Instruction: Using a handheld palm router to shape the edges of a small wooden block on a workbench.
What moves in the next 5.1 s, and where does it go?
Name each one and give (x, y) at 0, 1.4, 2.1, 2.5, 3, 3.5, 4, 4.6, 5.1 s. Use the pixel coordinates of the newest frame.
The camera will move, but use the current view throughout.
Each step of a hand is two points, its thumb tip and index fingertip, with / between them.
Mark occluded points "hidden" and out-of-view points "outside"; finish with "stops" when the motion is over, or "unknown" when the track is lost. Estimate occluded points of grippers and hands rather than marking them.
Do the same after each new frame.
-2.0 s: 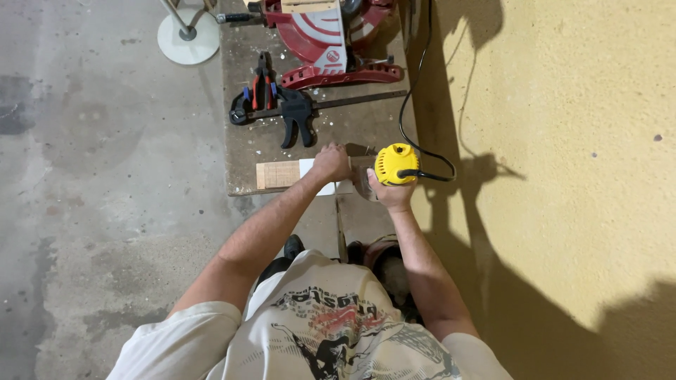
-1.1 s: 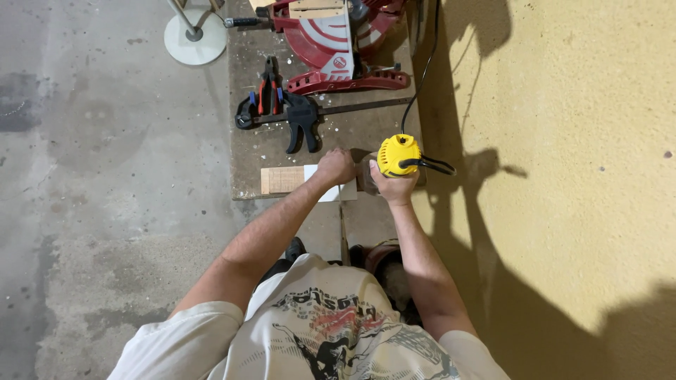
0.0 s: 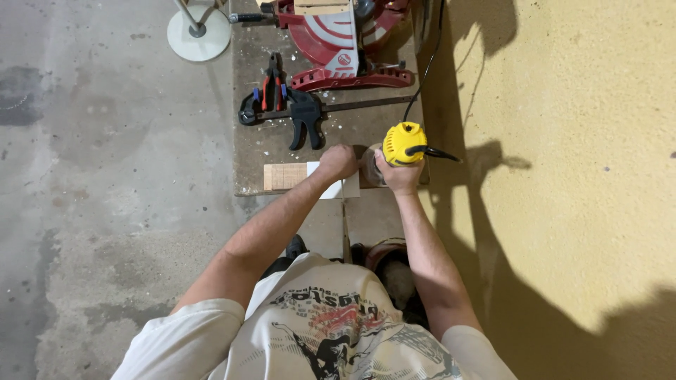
yellow palm router: (399, 150) (397, 168) (396, 152) (395, 142) (401, 164) (396, 169) (395, 160) (395, 149) (395, 145)
left hand: (365, 165)/(349, 164) (365, 176)/(349, 156) (359, 164)/(348, 157) (362, 160)/(348, 160) (367, 179)/(348, 158) (365, 182)/(348, 159) (364, 174)/(348, 158) (359, 164)/(349, 156) (357, 162)/(348, 156)
right hand: (375, 151)/(396, 139) (371, 169)/(398, 155) (370, 155)/(394, 142) (371, 143)/(392, 131) (375, 168)/(400, 152) (374, 169)/(394, 157) (369, 161)/(393, 147) (369, 151)/(391, 139) (369, 145)/(389, 137)

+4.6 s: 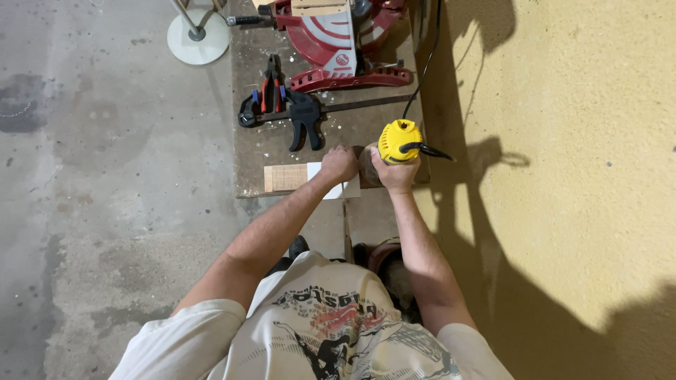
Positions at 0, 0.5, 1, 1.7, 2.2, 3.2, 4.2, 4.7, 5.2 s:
yellow palm router: (395, 148) (395, 144) (398, 146) (398, 174) (397, 162) (395, 145) (396, 159) (401, 130) (429, 144)
left hand: (360, 164)/(350, 156) (358, 162)/(349, 156) (364, 165)/(349, 158) (368, 181)/(348, 158) (366, 178)/(349, 158) (361, 166)/(349, 158) (360, 173)/(348, 155) (356, 138)/(350, 128) (430, 171)/(445, 122)
right hand: (369, 150)/(391, 138) (369, 145)/(389, 137) (375, 148)/(396, 137) (374, 175)/(400, 159) (372, 165)/(396, 150) (372, 147)/(392, 135) (371, 160)/(394, 144) (374, 129)/(399, 117) (384, 131)/(400, 119)

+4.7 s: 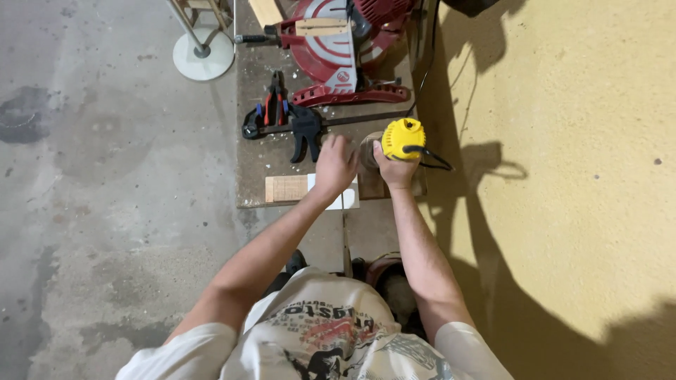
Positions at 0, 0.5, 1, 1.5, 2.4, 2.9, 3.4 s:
yellow palm router: (398, 144) (425, 156) (427, 117) (376, 134) (381, 138) stops
left hand: (356, 151)/(350, 141) (426, 182)/(440, 135) (438, 128)/(457, 103) (402, 137)/(403, 126) (359, 198)/(362, 183) (341, 214)/(338, 171) (339, 211)/(332, 167)
right hand: (373, 143)/(397, 131) (383, 145)/(397, 134) (401, 150)/(404, 148) (386, 259)/(386, 257) (346, 277)/(343, 254) (342, 255)/(342, 247) (349, 261)/(353, 241)

